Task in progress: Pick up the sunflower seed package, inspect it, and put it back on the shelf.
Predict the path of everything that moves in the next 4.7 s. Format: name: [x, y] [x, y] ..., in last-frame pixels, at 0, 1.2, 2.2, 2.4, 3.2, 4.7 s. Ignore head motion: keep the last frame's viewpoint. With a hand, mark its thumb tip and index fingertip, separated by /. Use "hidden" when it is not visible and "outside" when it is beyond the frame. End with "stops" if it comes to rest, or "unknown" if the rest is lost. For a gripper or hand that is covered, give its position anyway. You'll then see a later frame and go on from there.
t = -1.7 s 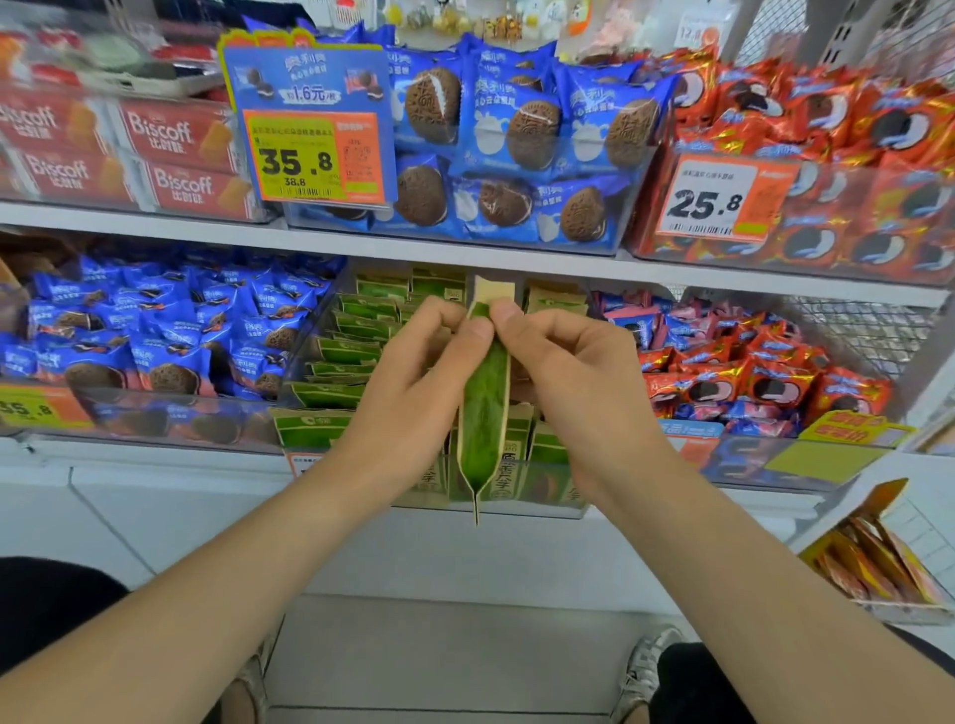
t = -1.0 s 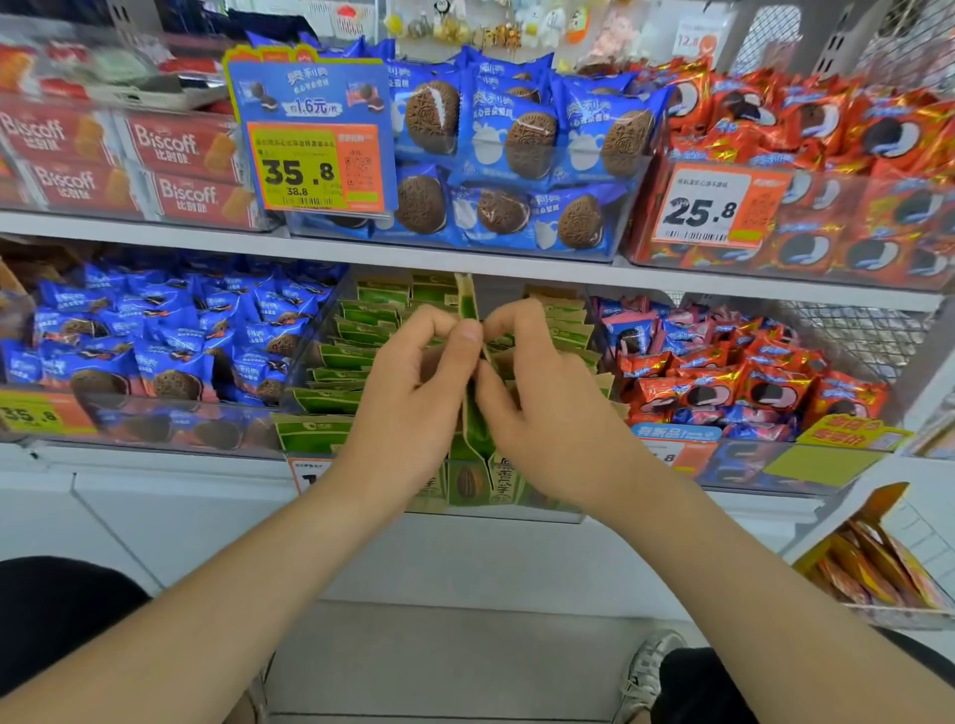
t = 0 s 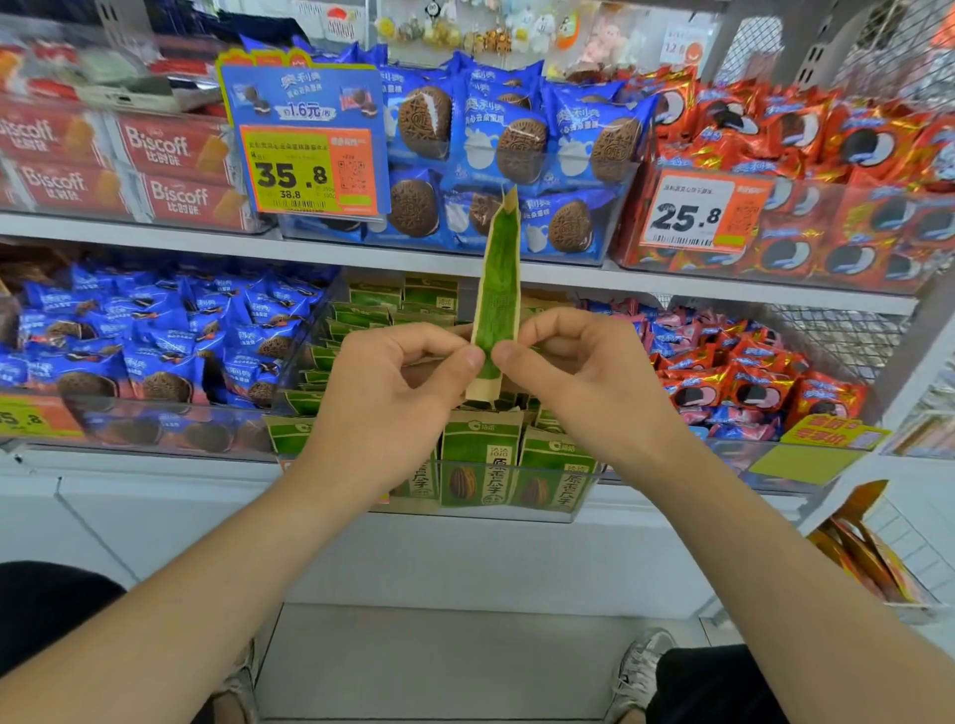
green sunflower seed packet: [497, 299] [492, 308] [460, 391] [490, 412] [485, 455] hidden
left hand: [473, 358]/[490, 364] [454, 357]/[452, 341] [466, 312]/[470, 324] [495, 340]/[495, 351] [503, 374]/[511, 407] [432, 330]/[422, 283]
right hand: [502, 353]/[512, 360] [532, 326]/[497, 340] [474, 396]/[478, 419] [510, 319]/[512, 368] [514, 411]/[510, 374] [532, 332]/[499, 292]

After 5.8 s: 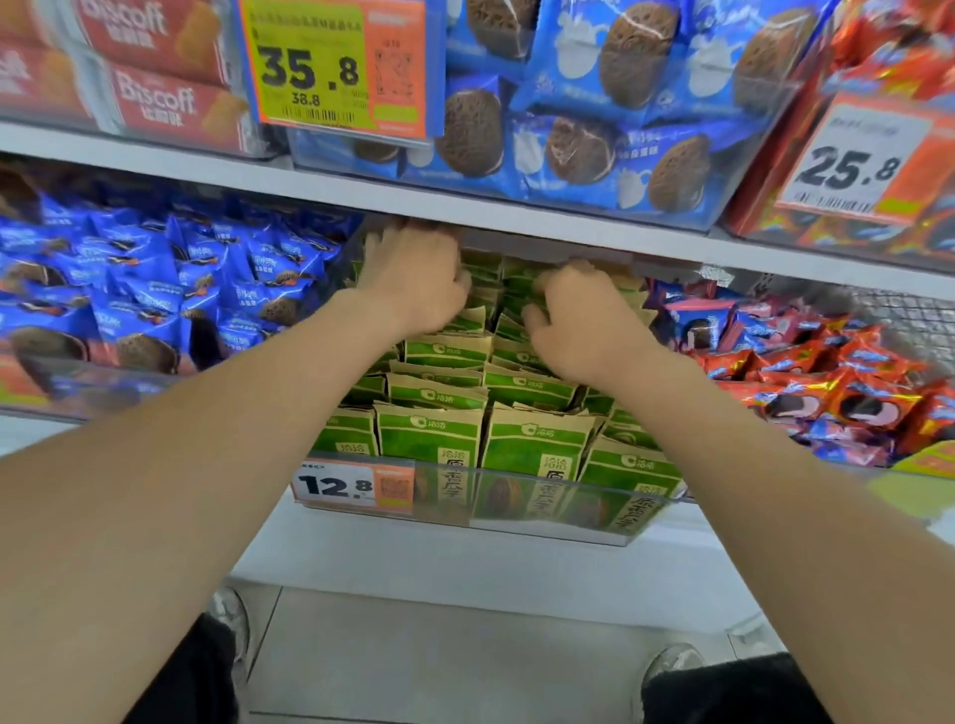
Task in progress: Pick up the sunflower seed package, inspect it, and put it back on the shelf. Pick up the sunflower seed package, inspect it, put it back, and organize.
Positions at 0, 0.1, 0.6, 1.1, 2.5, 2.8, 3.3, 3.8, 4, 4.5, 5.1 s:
green sunflower seed packet: [622, 488] [622, 488] [622, 488] [622, 488] [733, 348] [677, 403] [605, 386] [650, 424] [649, 427] [586, 321] [658, 308]
left hand: [461, 270]/[442, 272] [457, 275]/[438, 272] [604, 415]/[581, 411] [591, 433]/[590, 411] [585, 432]/[616, 382] [639, 351]/[643, 352] [582, 322]/[578, 303] [668, 351]/[671, 386] [664, 353]/[671, 393] [582, 299]/[588, 342] [631, 403]/[641, 417]
right hand: [529, 306]/[546, 318] [533, 303]/[547, 337] [654, 392]/[635, 388] [670, 404]/[635, 408] [851, 301]/[843, 287] [784, 316]/[758, 293] [708, 328]/[656, 331] [706, 331]/[669, 387] [712, 335]/[672, 397] [621, 392]/[646, 414] [706, 347]/[660, 406]

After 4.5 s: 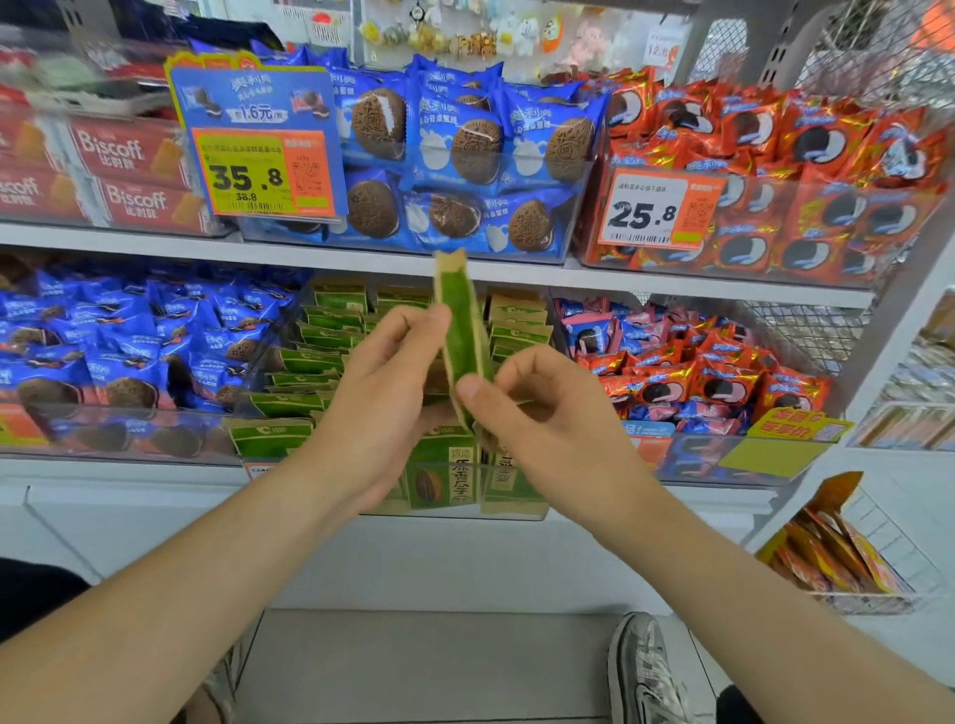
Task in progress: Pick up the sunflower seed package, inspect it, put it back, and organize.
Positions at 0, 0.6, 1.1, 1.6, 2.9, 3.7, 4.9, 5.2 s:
green sunflower seed packet: [460, 337] [514, 323] [506, 342] [492, 328] [495, 451] [495, 442] [499, 417] [504, 405]
left hand: [442, 322]/[457, 352] [487, 392]/[494, 401] [481, 405]/[492, 377] [447, 376]/[446, 365] [497, 382]/[497, 419] [502, 395]/[498, 406] [500, 425]/[483, 395] [499, 413]/[487, 386]
right hand: [468, 383]/[495, 398] [531, 348]/[512, 393] [533, 339]/[531, 327] [507, 389]/[493, 354] [531, 358]/[516, 399] [506, 358]/[492, 365] [565, 327]/[562, 380] [594, 322]/[575, 385]

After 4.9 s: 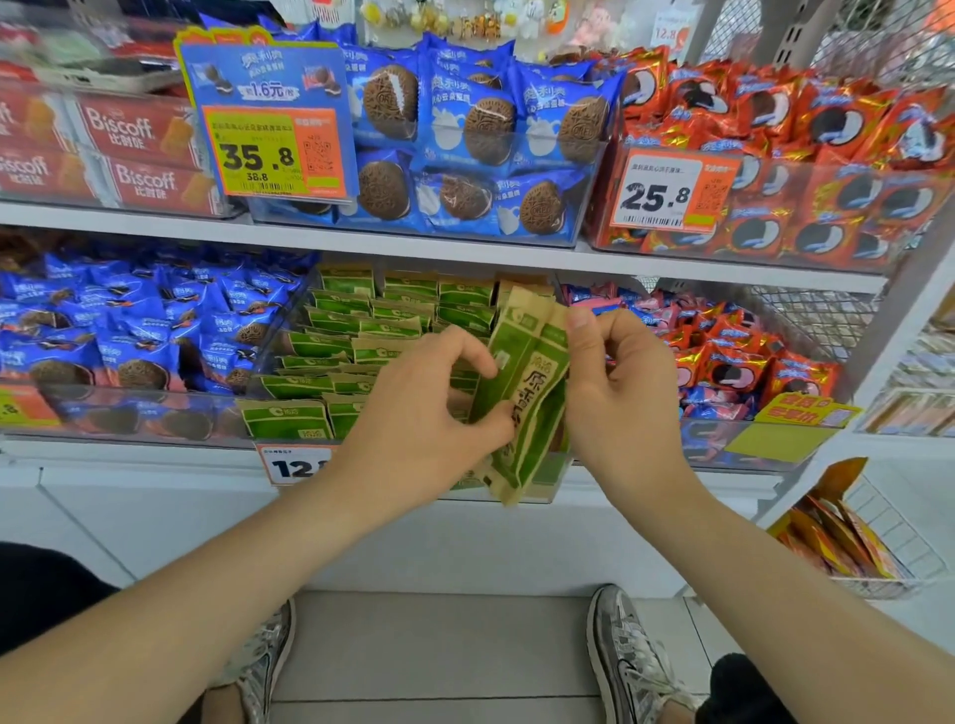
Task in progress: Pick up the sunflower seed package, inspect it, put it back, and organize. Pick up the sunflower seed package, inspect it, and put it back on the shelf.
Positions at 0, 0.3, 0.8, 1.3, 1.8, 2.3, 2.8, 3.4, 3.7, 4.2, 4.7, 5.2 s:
green sunflower seed packet: [522, 391] [532, 380] [539, 375] [536, 423] [533, 446] stops
green sunflower seed packet: [543, 449] [543, 449] hidden hidden hidden [544, 376] [538, 325] [501, 386] [468, 349] [520, 285] [508, 276] [518, 282]
left hand: [512, 406]/[495, 376] [512, 394]/[500, 367] [512, 402]/[548, 389] [481, 391]/[506, 376] [511, 408]/[531, 371] [521, 410]/[536, 391] [566, 379]/[519, 299] [487, 305]/[514, 341] [438, 272]/[472, 301] [518, 360]/[519, 387] [484, 368]/[497, 386] [485, 350]/[491, 359]
right hand: [579, 308]/[575, 361] [607, 303]/[586, 368] [547, 339]/[571, 282] [542, 409]/[539, 369] [529, 377]/[536, 396] [561, 361]/[554, 365] [549, 255]/[557, 235] [519, 304]/[508, 330] [454, 397]/[479, 333] [519, 301]/[537, 357] [499, 355]/[507, 376] [514, 337]/[534, 313]

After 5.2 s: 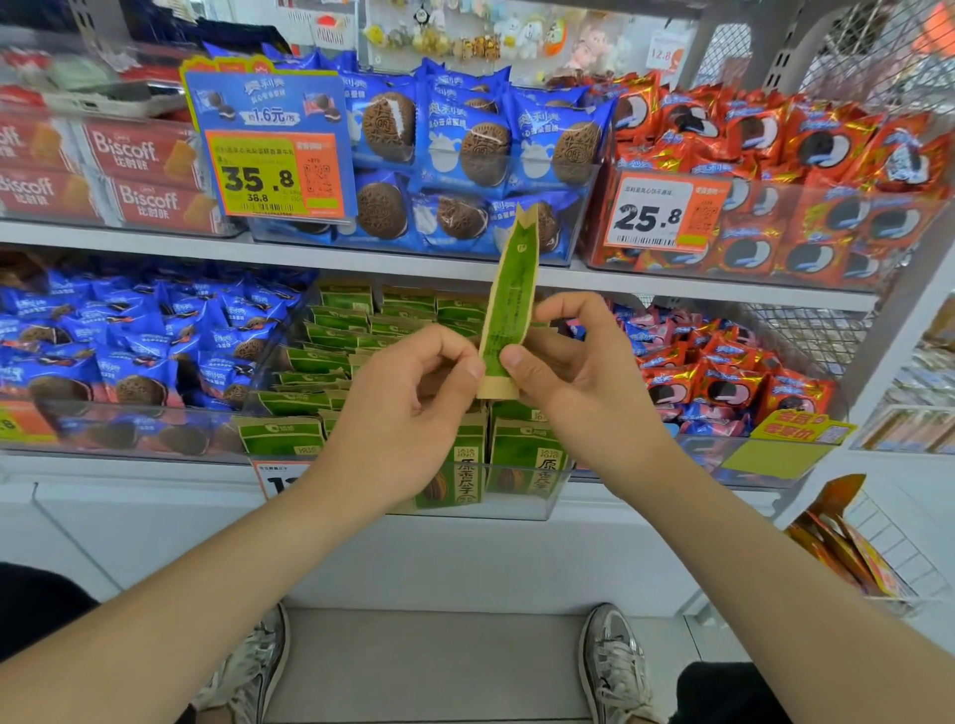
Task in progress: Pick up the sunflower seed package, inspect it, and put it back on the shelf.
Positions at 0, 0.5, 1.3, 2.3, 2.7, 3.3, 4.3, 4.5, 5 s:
green sunflower seed packet: [510, 305] [501, 304] [483, 314] [420, 332] [119, 208] hidden hidden hidden hidden
left hand: [479, 369]/[486, 378] [468, 384]/[453, 350] [480, 398]/[434, 344] [398, 285]/[393, 279] [46, 138]/[16, 149] unknown
right hand: [508, 355]/[529, 332] [535, 335]/[519, 317] [505, 368]/[505, 306] [452, 298]/[439, 301] [140, 177]/[180, 173] unknown

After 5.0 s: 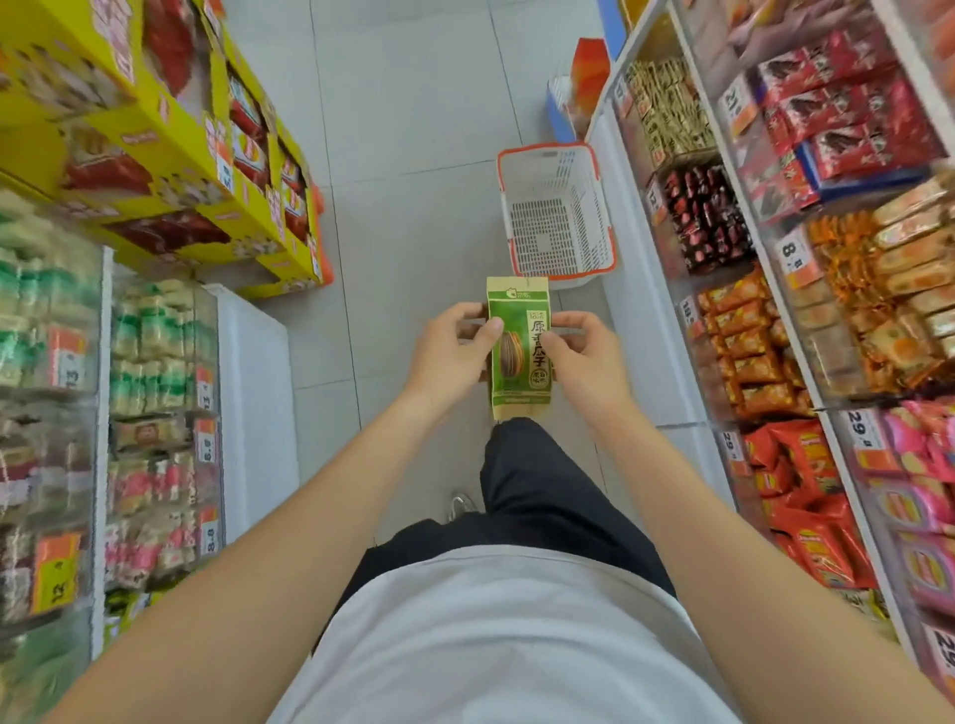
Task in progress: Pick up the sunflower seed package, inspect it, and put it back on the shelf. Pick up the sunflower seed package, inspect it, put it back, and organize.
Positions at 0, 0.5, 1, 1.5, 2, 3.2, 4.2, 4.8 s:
green sunflower seed packet: [519, 348] [529, 132] [555, 138] [564, 176] [566, 146] hidden hidden hidden
left hand: [497, 319]/[498, 310] [526, 121]/[527, 96] [532, 132]/[555, 123] [539, 174]/[560, 166] [544, 142]/[542, 153] [506, 614]/[506, 612] outside outside
right hand: [548, 333]/[550, 320] [549, 133]/[559, 124] [556, 146]/[575, 147] [548, 185]/[563, 195] [550, 173]/[553, 180] [439, 625]/[455, 635] outside outside

